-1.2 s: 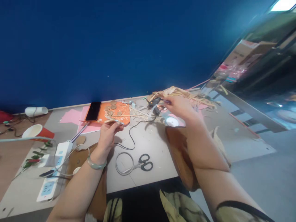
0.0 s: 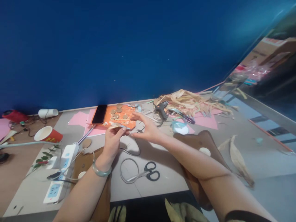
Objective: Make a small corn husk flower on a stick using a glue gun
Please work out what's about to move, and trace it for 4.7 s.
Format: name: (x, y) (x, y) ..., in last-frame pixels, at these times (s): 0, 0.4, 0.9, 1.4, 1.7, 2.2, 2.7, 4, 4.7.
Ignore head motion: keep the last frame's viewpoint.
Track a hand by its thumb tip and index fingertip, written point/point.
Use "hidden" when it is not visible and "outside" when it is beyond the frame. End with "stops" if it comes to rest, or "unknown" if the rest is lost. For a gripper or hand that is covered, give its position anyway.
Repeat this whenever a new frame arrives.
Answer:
left hand: (127, 127)/(125, 128) (127, 127)/(126, 129) (129, 128)/(127, 129) (131, 129)/(131, 132) (131, 130)/(130, 132) (129, 129)/(126, 131) (131, 130)/(129, 131) stops
right hand: (131, 135)/(131, 113) (131, 130)/(133, 114) (131, 129)/(135, 116) (132, 129)/(136, 117) (132, 130)/(135, 119) (130, 134)/(131, 127) (132, 131)/(134, 134) (132, 132)/(134, 131) (132, 129)/(134, 131)

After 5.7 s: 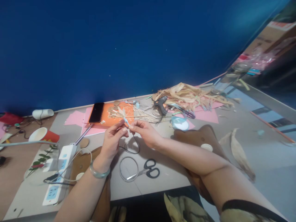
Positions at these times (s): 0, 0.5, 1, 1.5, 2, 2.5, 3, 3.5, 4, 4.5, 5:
small corn husk flower on a stick: (124, 118) (122, 120) (124, 119) (123, 121) (129, 124) (133, 118) (129, 119) (130, 118) (127, 125) (127, 129) (127, 128)
left hand: (127, 128)/(126, 122) (128, 128)/(128, 132) (130, 130)/(125, 134) (130, 130)/(124, 134) (130, 131)/(126, 133) (128, 126)/(129, 128) (131, 129)/(129, 132) (132, 130)/(129, 132) (124, 127)/(124, 128) (124, 127)/(124, 131) (124, 126)/(124, 128)
right hand: (129, 127)/(132, 129) (127, 130)/(129, 134) (129, 128)/(130, 127) (129, 129)/(131, 127) (126, 133)/(130, 130) (130, 125)/(132, 126) (129, 128)/(130, 128) (128, 129)/(131, 128) (130, 126)/(130, 128) stops

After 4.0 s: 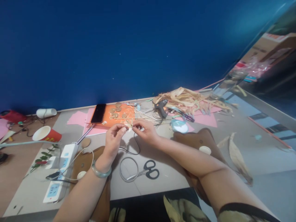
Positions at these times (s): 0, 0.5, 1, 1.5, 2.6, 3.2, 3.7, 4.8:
small corn husk flower on a stick: (129, 126) (129, 130) (128, 129) (129, 131) (127, 132) (128, 125) (165, 92) hidden
left hand: (126, 128)/(126, 128) (126, 128)/(126, 131) (126, 126)/(125, 129) (127, 129)/(125, 128) (128, 132)/(127, 131) (117, 121)/(122, 121) (113, 130)/(114, 131) (129, 130)/(128, 132)
right hand: (132, 127)/(132, 128) (132, 129)/(132, 130) (132, 129)/(132, 131) (131, 132)/(130, 133) (130, 135)/(129, 136) (131, 128)/(133, 129) (166, 98)/(168, 98) (129, 131)/(131, 132)

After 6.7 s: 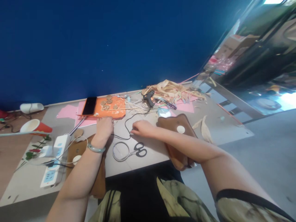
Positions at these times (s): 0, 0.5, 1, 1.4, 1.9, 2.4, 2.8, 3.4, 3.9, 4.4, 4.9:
black power cord: (128, 130) (124, 120) (116, 109) (117, 109) (125, 114) (125, 111) (124, 110) (124, 111) (124, 112) (125, 114) (125, 114)
left hand: (112, 121)/(112, 122) (129, 131)/(128, 128) (113, 110)/(117, 110) (117, 114)/(117, 111) (125, 118)/(127, 114) (125, 120)/(126, 113) (124, 118)/(125, 111) (123, 116)/(124, 110) (122, 116)/(123, 111) (121, 115)/(123, 112) (122, 115)/(124, 113)
right hand: (132, 132)/(134, 131) (126, 121)/(127, 124) (131, 122)/(130, 121) (123, 125)/(123, 123) (143, 117)/(141, 117) (145, 111)/(142, 112) (134, 116)/(132, 115) (137, 117)/(138, 113) (129, 121)/(130, 111) (129, 132)/(130, 118) (131, 132)/(130, 118)

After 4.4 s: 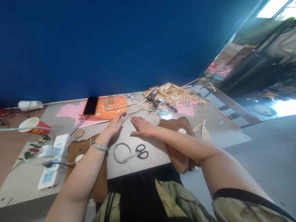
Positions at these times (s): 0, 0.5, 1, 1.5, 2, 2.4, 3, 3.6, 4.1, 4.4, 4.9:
black power cord: (127, 115) (128, 115) (128, 115) (128, 116) (129, 119) (131, 122) (130, 123) (132, 125) stops
left hand: (124, 116)/(125, 112) (124, 116)/(126, 114) (124, 116)/(126, 116) (123, 115)/(125, 116) (129, 126)/(128, 127) (130, 134)/(127, 133) (130, 132)/(128, 132) (129, 144)/(128, 139) (132, 142)/(130, 138) (134, 136)/(133, 134) (131, 134)/(132, 135)
right hand: (131, 133)/(131, 119) (133, 133)/(132, 119) (141, 135)/(139, 120) (138, 140)/(138, 132) (134, 162)/(133, 161) (140, 158)/(138, 157) (143, 152)/(141, 153) (148, 157)/(145, 157) (145, 170)/(146, 162) (148, 167)/(150, 169) (174, 140)/(177, 143)

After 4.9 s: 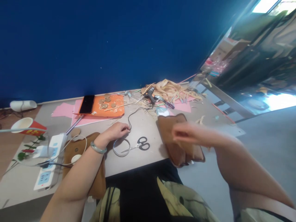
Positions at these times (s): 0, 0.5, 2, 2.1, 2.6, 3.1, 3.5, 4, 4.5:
small round brown disc: (107, 96) (107, 96) (106, 96) (106, 96) (106, 95) (98, 101) (102, 102) (103, 92) (105, 105)
left hand: (128, 131)/(130, 132) (127, 134)/(129, 135) (125, 126)/(123, 124) stops
right hand: (171, 135)/(174, 138) (132, 108)/(132, 108) (110, 102)/(111, 100) unknown

